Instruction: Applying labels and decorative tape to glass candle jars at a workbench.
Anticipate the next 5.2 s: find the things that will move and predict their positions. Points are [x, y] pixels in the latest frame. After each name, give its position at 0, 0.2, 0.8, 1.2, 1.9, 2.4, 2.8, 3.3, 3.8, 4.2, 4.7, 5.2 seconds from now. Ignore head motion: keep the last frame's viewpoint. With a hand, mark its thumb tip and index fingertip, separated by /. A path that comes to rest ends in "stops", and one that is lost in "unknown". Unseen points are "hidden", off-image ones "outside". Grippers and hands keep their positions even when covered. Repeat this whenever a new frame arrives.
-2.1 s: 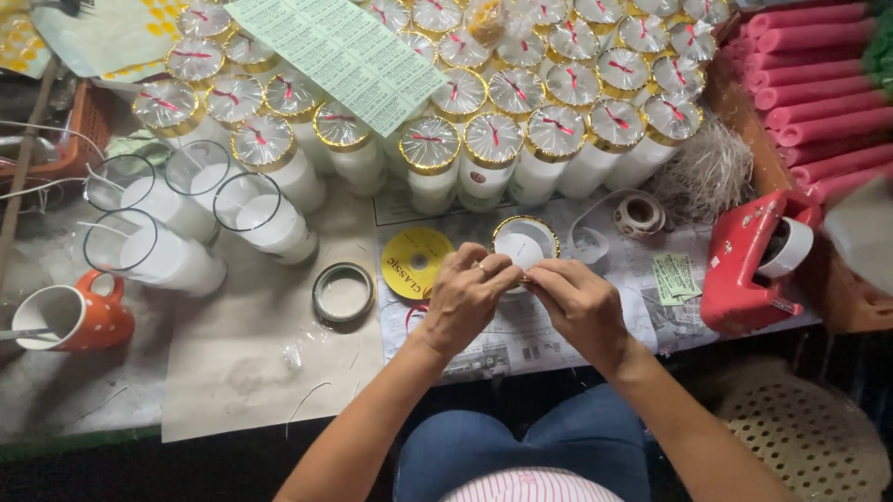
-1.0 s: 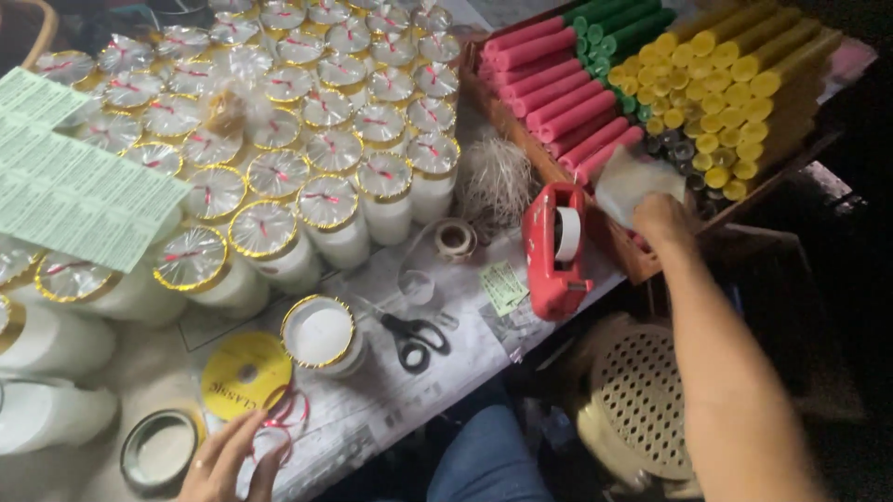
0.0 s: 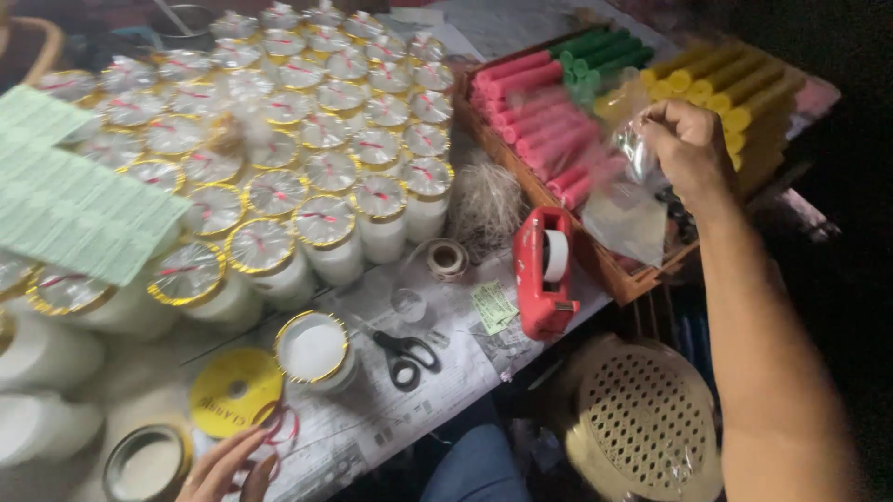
white glass candle jar with gold rim: [317, 351] [317, 351] [317, 351] [317, 351] [317, 351] [317, 351] [317, 351] [317, 351] [317, 351] [317, 351] [319, 362] [430, 319]
clear plastic wrapping bag: [614, 139] [537, 176] [313, 496] [227, 468] outside outside outside [307, 500] outside [307, 488] [186, 436] [333, 356]
left hand: [269, 454]/[261, 436] [285, 453]/[279, 434] [267, 475]/[256, 427] outside outside outside [196, 476]/outside outside [241, 440]/[219, 477] outside [128, 497]/[142, 461] [304, 396]/[306, 368]
right hand: [641, 124]/[635, 127] [550, 185]/[538, 189] [339, 436]/[323, 449] [354, 383]/[345, 391] outside [303, 453]/[302, 440] outside [300, 452]/[309, 434] outside [345, 465]/[338, 437] [313, 389]/[298, 320] [457, 328]/[480, 291]

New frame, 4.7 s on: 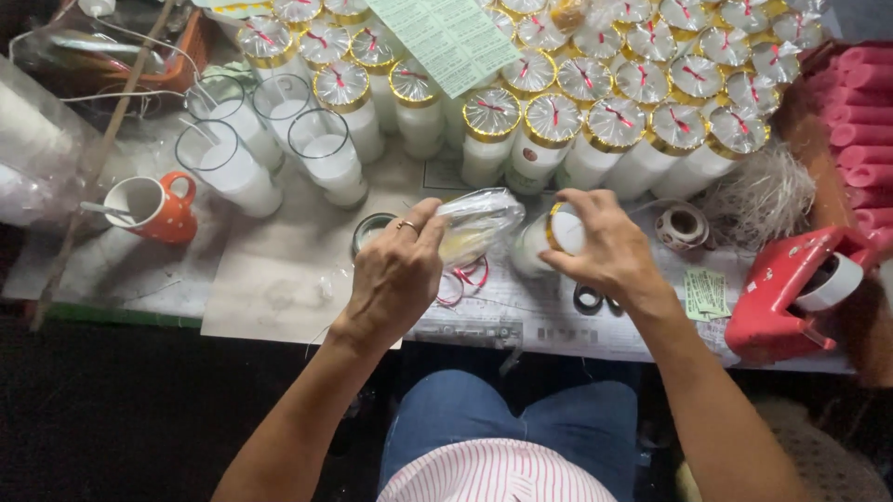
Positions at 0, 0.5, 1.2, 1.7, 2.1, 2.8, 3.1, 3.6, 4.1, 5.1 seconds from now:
white glass candle jar with gold rim: [550, 240] [667, 261] [576, 266] [559, 228] [564, 235] stops
clear plastic wrapping bag: [477, 223] [548, 246] [538, 255] [539, 235] [559, 242] [581, 203] [584, 204] [584, 209] [580, 220] [577, 232]
left hand: [426, 239]/[443, 222] [508, 263]/[522, 242] [528, 277]/[539, 226] [529, 223]/[533, 190] [524, 247]/[521, 239] [535, 189]/[536, 183] [515, 189]/[557, 129] [551, 217]/[538, 212] [586, 259]/[589, 195] [595, 206]/[582, 209]
right hand: [542, 256]/[560, 195] [710, 277]/[750, 260] [571, 291]/[626, 239] [542, 225]/[586, 184] [613, 200]/[600, 189] [643, 190]/[635, 185] [660, 201]/[673, 140] [644, 183]/[650, 188] [622, 238]/[621, 242] [558, 323]/[566, 313]

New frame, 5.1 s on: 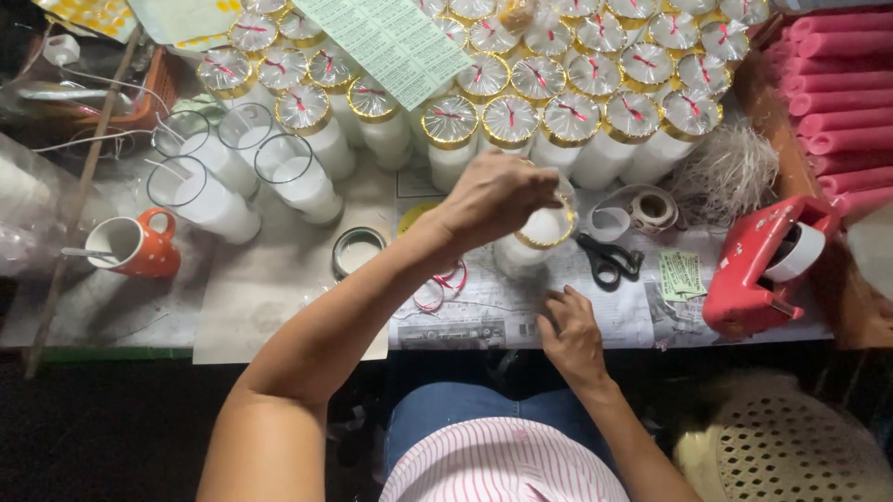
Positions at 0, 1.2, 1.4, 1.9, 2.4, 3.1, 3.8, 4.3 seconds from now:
white glass candle jar with gold rim: [534, 234] [521, 274] [521, 274] [521, 274] [521, 274] [521, 274] [524, 268] [528, 270]
clear plastic wrapping bag: [537, 227] [499, 279] [499, 277] [498, 273] [498, 271] [510, 271] [524, 268] [528, 271]
left hand: [553, 201]/[541, 205] [418, 259]/[423, 275] [421, 247]/[424, 259] [369, 242]/[370, 248] [436, 260]/[430, 224] [391, 226]/[376, 214] [491, 265]/[490, 247] [490, 258]/[485, 259]
right hand: [538, 316]/[545, 305] [595, 265]/[597, 255] [601, 267]/[602, 265] [605, 268]/[605, 269] [606, 268]/[605, 268] [611, 256]/[606, 252] [563, 275]/[566, 245] [573, 262]/[573, 261]

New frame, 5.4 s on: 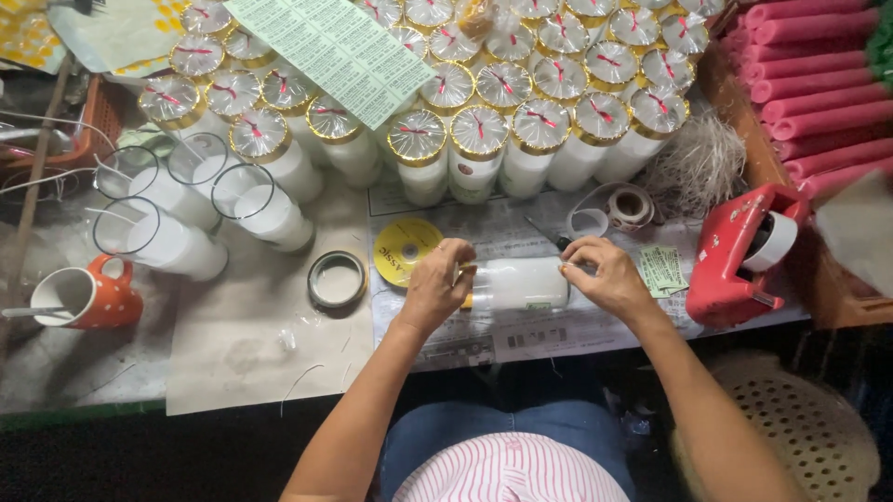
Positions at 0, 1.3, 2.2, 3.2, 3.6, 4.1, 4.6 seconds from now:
left hand: [474, 272]/[472, 261] [477, 317]/[492, 271] [472, 315]/[491, 269] [474, 313]/[483, 269] [475, 317]/[487, 271] [477, 316]/[486, 270] [480, 314]/[466, 253]
right hand: [562, 271]/[569, 273] [765, 283]/[767, 287] [568, 260]/[563, 262] [759, 261]/[758, 266] [761, 288]/[763, 287] [691, 326]/[695, 330] [483, 282]/[485, 269]

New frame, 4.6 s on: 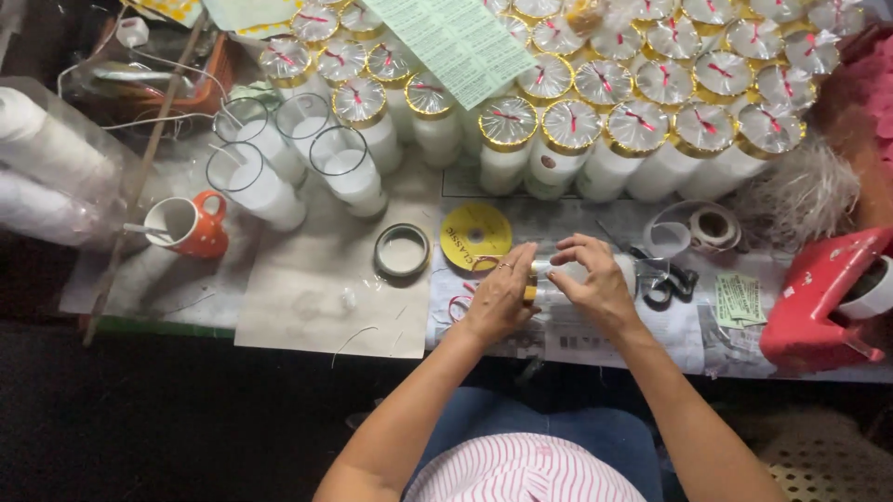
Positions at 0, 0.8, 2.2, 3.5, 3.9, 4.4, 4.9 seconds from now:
white glass candle jar with gold rim: [579, 280] [583, 281] [588, 255] [599, 253] [598, 256] [590, 254] [585, 250]
clear plastic wrapping bag: [575, 280] [583, 283] [590, 249] [602, 248] [600, 252] [592, 250] [588, 244]
left hand: [536, 310]/[536, 245] [607, 275]/[573, 262] [604, 232]/[603, 227] [607, 250]/[604, 239] [606, 249]/[599, 239] [604, 244]/[598, 235] [591, 241]/[591, 235]
right hand: [549, 276]/[554, 264] [579, 314]/[583, 320] [593, 272]/[593, 253] outside [762, 359]/[766, 365] [623, 253]/[621, 246] [597, 252]/[605, 237]

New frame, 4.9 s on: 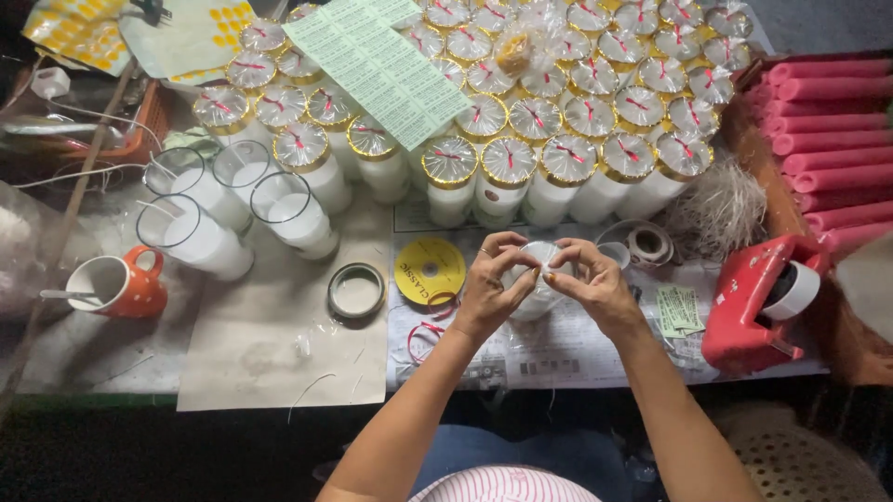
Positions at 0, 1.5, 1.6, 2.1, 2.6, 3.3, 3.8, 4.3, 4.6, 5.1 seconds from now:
white glass candle jar with gold rim: [534, 279] [525, 280] [522, 281] [537, 276] [540, 279] [565, 310] [538, 266] [541, 271] [520, 290] [520, 290]
clear plastic wrapping bag: [536, 273] [539, 279] [537, 280] [542, 276] [542, 280] [563, 309] [541, 261] [558, 261] [549, 259] [543, 266]
left hand: [538, 271]/[537, 265] [539, 275]/[538, 270] [539, 276]/[538, 271] [520, 265]/[523, 249] [497, 310]/[500, 296] [534, 279]/[566, 289] [573, 313]/[549, 266] [557, 278]/[547, 235] [555, 260]/[549, 260] [436, 357]/[436, 333]
right hand: [546, 280]/[551, 264] [782, 359]/[785, 359] [767, 370]/[770, 370] [582, 282]/[578, 277] [543, 283]/[545, 267] [593, 271]/[563, 279] [561, 257]/[566, 252] [540, 308]/[575, 240] [527, 247]/[553, 233] [726, 215]/[725, 208]

